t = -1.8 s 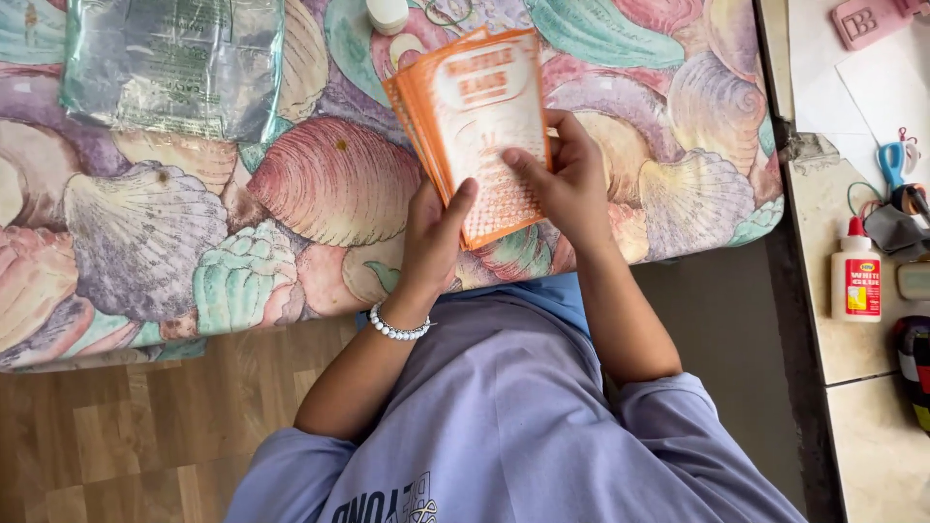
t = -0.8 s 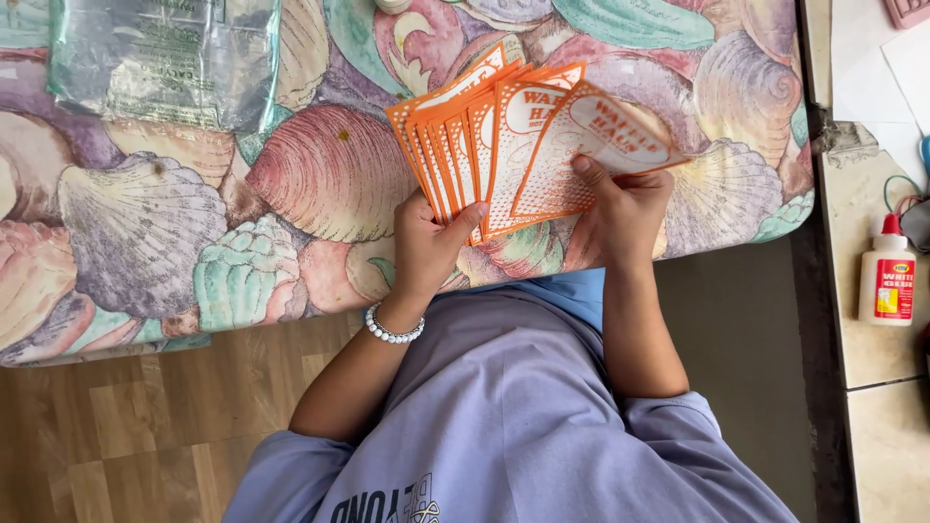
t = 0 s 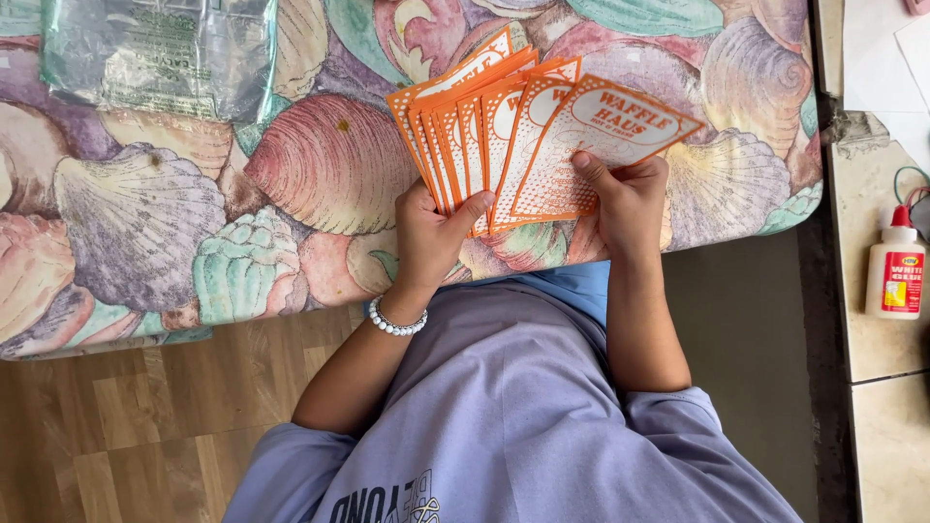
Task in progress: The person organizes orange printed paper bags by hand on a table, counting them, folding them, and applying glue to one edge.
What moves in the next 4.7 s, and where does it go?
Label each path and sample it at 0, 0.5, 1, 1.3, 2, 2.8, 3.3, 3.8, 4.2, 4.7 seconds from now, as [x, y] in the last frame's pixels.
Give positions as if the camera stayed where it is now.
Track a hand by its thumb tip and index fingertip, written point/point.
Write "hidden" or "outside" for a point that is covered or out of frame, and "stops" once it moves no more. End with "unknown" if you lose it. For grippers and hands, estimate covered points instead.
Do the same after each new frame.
stack of orange printed paper bags: [458, 134] [448, 131] [407, 116] [300, 62] [386, 184] outside outside outside outside outside
orange printed paper bag with unglued flaps: [599, 150] [598, 163] [626, 140] [612, 128] [610, 135] stops
left hand: [485, 194]/[471, 180] [486, 194]/[467, 177] [423, 179]/[398, 158] [324, 121]/[278, 80] [383, 191]/[387, 185] outside outside outside [479, 22]/[481, 0] [430, 12]/outside
right hand: [570, 146]/[583, 140] [571, 157]/[589, 139] [603, 140]/[617, 125] [614, 148]/[682, 84] [514, 140]/[516, 22] outside [599, 13]/outside outside outside [575, 16]/outside

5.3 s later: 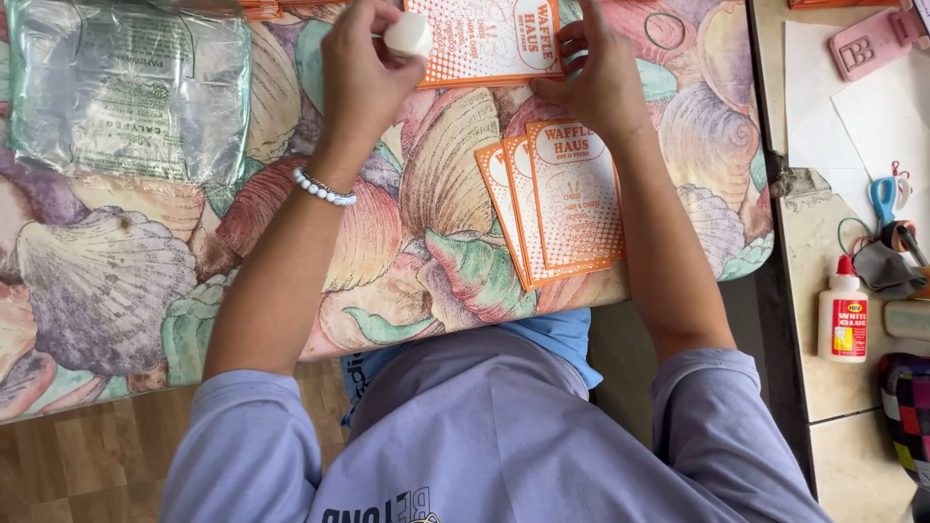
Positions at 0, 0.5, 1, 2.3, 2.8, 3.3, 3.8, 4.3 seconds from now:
stack of orange printed paper bags: [485, 38] [467, 40] [459, 49] stops
orange printed paper bag with unglued flaps: [575, 193] [575, 193] [575, 193] [575, 193] [575, 193] [575, 193] [560, 193] [571, 159]
orange printed paper bag: [501, 215] [501, 215] [501, 215] [501, 215] [501, 215] [501, 215] [511, 227] [474, 189]
dark rubber band: [664, 30] [664, 30] [660, 40] [497, 35] outside hidden hidden hidden
left hand: [421, 58]/[400, 24] [414, 61]/[397, 27] [436, 63]/outside [535, 229]/[556, 187] [524, 217]/[553, 195] [524, 205]/[545, 158] [507, 225]/[500, 131] [502, 192]/[481, 111]
right hand: [538, 84]/outside [522, 82]/[543, 29] [633, 35]/[639, 39] [523, 49]/[517, 47] [528, 5]/[510, 6] unknown

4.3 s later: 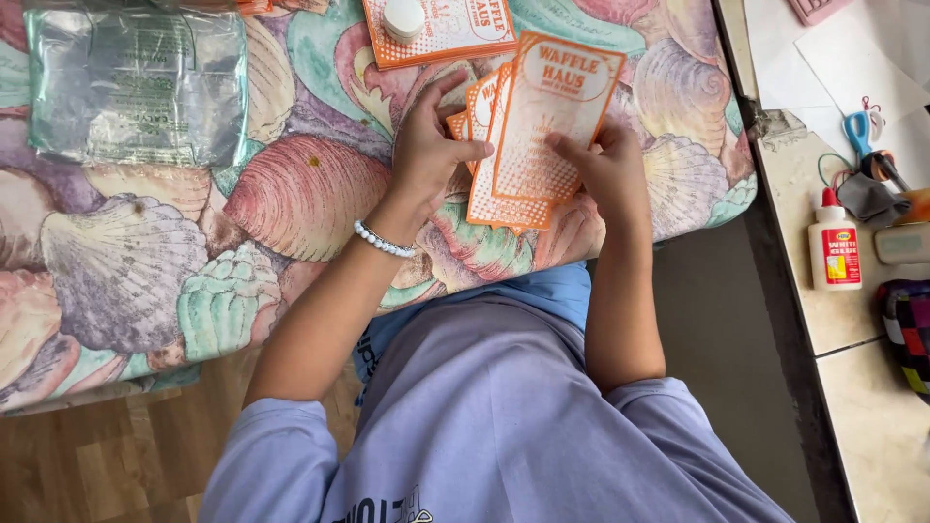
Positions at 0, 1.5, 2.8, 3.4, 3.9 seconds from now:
orange printed paper bag with unglued flaps: [555, 119] [493, 97] [588, 84] [588, 86] [608, 89]
orange printed paper bag: [465, 142] [366, 146] stops
orange printed paper bag: hidden [432, 142] [459, 130] [462, 128] [452, 126]
orange printed paper bag: hidden hidden [545, 127] [529, 126] [518, 118]
orange printed paper bag: hidden [497, 181] [497, 181] [565, 147] [590, 133]
left hand: [493, 153]/[465, 79] [413, 212]/[412, 146] [451, 208]/[475, 162] [501, 208]/[527, 165] [504, 208]/[531, 172]
right hand: [552, 142]/[557, 134] [506, 110]/[519, 109] [596, 90]/[615, 114] [596, 86]/[614, 109] [617, 87]/[621, 82]

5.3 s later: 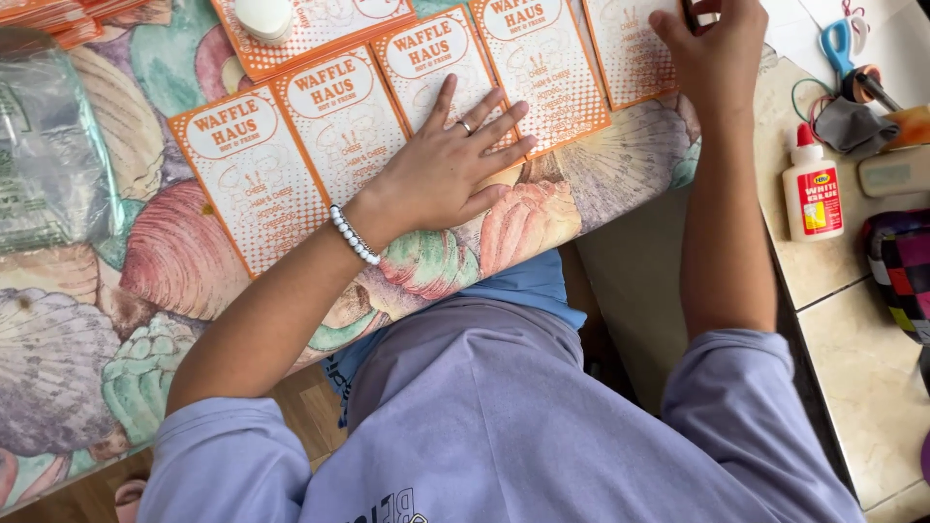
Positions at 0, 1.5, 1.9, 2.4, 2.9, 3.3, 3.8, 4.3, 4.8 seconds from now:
orange printed paper bag with unglued flaps: [639, 29] [565, 113] [535, 146] [567, 125] [572, 144] [572, 147] [576, 148] [567, 144] [567, 137]
white glue bottle with red tip: [811, 190] [811, 190] [811, 190] [811, 190] [811, 190] [817, 179] [775, 222] [620, 228] [626, 217]
left hand: [506, 190]/[534, 138] [491, 173]/[512, 137] [516, 205]/[523, 172] [508, 237]/[517, 183] [508, 241]/[510, 197] [511, 236]/[534, 202] [515, 248]/[526, 216] [522, 260]/[534, 230] [524, 264]/[524, 230]
right hand: [656, 20]/outside [573, 176]/[578, 171] [568, 221]/[579, 175] [658, 142]/[677, 119] [778, 229]/[824, 163] [803, 206]/[840, 171] [835, 205]/[800, 207] [591, 225]/[629, 212] [604, 211]/[633, 209]

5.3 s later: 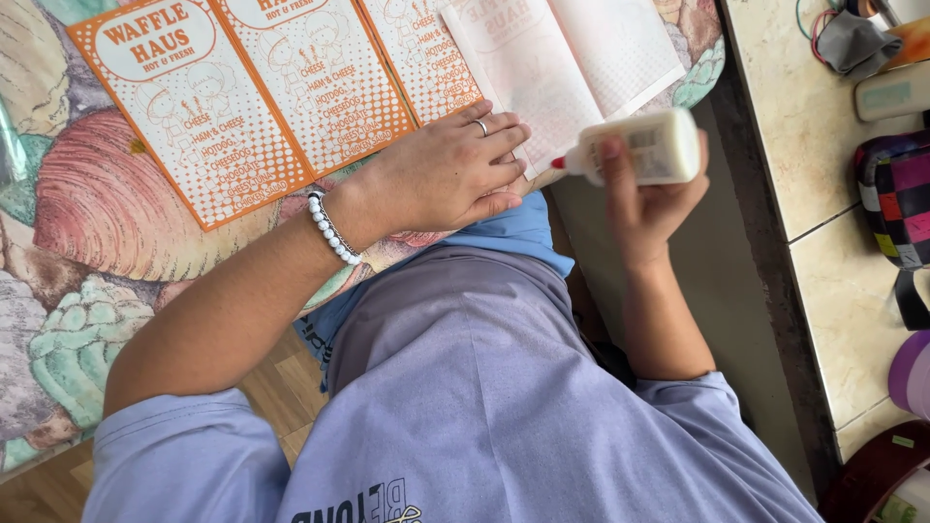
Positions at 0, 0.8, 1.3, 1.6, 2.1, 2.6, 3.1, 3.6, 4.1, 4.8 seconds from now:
orange printed paper bag with unglued flaps: [570, 55] [573, 54] [574, 54] [576, 54] [579, 53] [552, 43] [542, 56] stops
white glue bottle with red tip: [636, 150] [688, 111] [683, 117] [705, 104] [800, 115] [792, 126] [749, 125] [580, 165] [591, 163] [659, 137]
left hand: [525, 204]/[520, 168] [524, 200]/[514, 171] [525, 194]/[509, 171] [526, 193]/[512, 169] [533, 134]/[540, 120] [530, 119]/[544, 80] [520, 142]/[535, 112] [492, 166]/[522, 117] stops
right hand: [605, 138]/[637, 136] [663, 106]/[695, 110] [661, 111]/[696, 111] [676, 104]/[708, 104] [794, 124]/[754, 127] [766, 127]/[728, 126] [680, 129]/[699, 130] [540, 170]/[586, 159] [554, 161]/[599, 152] [623, 136]/[660, 142]

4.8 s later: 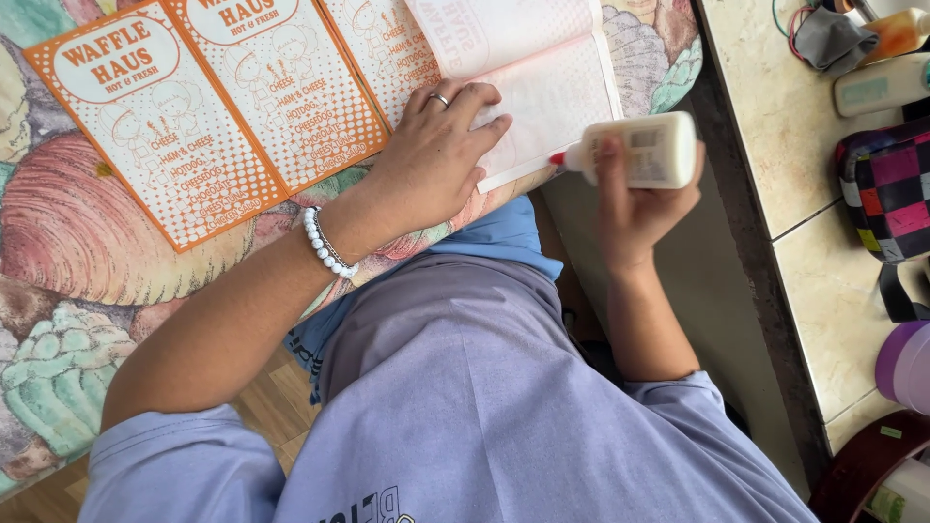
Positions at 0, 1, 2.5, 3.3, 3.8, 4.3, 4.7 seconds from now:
orange printed paper bag with unglued flaps: [523, 64] [525, 61] [535, 60] [526, 56] [535, 66] [550, 80] [538, 73]
white glue bottle with red tip: [634, 153] [692, 140] [722, 120] [878, 161] [805, 184] [840, 186] [840, 186]
left hand: [479, 172]/[504, 122] [480, 172]/[506, 123] [477, 166]/[508, 120] [504, 90]/[506, 41] [507, 93]/outside [515, 82]/[546, 23] [507, 90]/outside
right hand: [604, 142]/[642, 147] [669, 122]/[710, 125] [706, 103]/[742, 109] [865, 141]/[908, 160] [825, 173]/[827, 211] [803, 163]/[819, 163] [631, 158]/[700, 118]

